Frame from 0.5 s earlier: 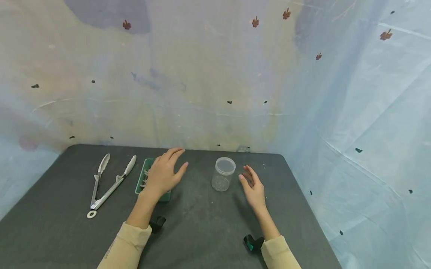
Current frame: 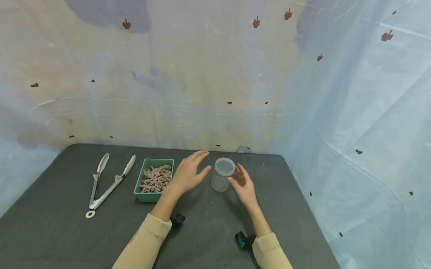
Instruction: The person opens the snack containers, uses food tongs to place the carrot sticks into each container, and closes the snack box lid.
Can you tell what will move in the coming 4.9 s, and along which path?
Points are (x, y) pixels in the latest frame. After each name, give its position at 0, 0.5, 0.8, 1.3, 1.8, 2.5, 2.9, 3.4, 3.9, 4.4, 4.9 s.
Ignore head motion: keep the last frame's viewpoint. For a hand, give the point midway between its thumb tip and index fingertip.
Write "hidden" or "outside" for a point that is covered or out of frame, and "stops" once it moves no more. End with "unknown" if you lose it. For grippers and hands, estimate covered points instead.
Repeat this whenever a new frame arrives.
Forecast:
left hand: (207, 160) (221, 164) stops

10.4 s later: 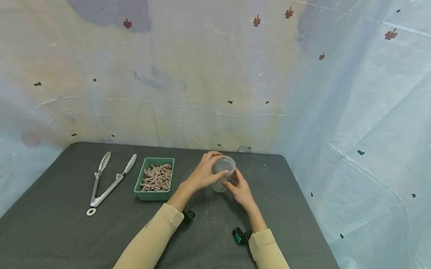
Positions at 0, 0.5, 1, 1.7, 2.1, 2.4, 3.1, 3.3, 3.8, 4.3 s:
clear round plastic lid: (224, 164) (222, 162) (214, 163) (201, 170) (203, 181) (203, 187) (203, 194) stops
left hand: (223, 165) (220, 164) (212, 164) (199, 171) (200, 183) (201, 189) (200, 196) (200, 197) (199, 181) (177, 167)

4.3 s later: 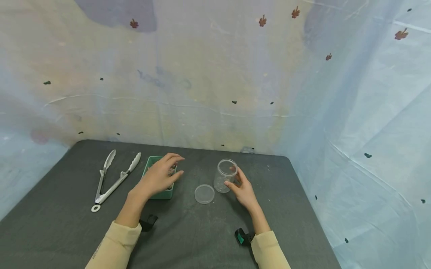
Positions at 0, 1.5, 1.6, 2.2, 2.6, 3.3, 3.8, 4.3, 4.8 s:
metal tongs with white tips: (113, 178) (113, 178) (113, 178) (112, 178) (107, 177) (102, 173) (100, 169) (104, 162) (117, 169)
left hand: (180, 167) (105, 171) (105, 174) (106, 176) (102, 176) (97, 172) (95, 168) (98, 162) (113, 168)

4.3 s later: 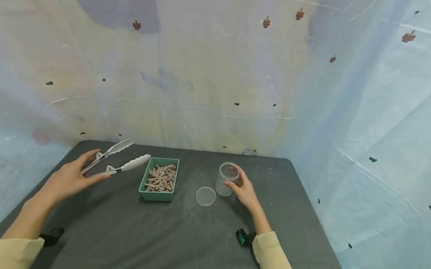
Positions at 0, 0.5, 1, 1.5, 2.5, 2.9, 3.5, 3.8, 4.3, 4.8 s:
metal tongs with white tips: (105, 164) (119, 171) (128, 175) (134, 173) (135, 176) (133, 176) (131, 177) (130, 176) (127, 173) (132, 166)
bunch of pinkish-brown snack sticks: hidden hidden hidden hidden (160, 179) (161, 177) (160, 177) (161, 175) (160, 170) (165, 162)
left hand: (99, 163) (115, 169) (125, 173) (132, 171) (135, 177) (133, 177) (130, 177) (128, 176) (124, 172) (128, 165)

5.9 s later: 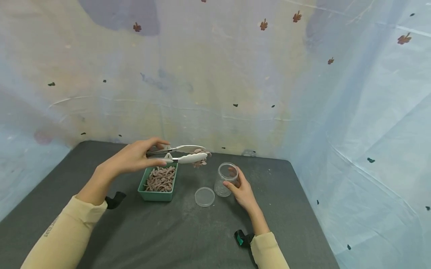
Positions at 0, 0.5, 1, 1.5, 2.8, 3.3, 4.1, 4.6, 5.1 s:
metal tongs with white tips: (169, 154) (186, 154) (198, 156) (201, 160) (205, 167) (201, 161) (159, 162) (143, 169) (136, 172)
bunch of pinkish-brown snack sticks: (200, 156) (216, 157) (227, 160) (229, 166) (227, 172) (221, 189) stops
left hand: (164, 154) (182, 153) (195, 155) (198, 160) (202, 165) (198, 161) (154, 161) (139, 169) (134, 172)

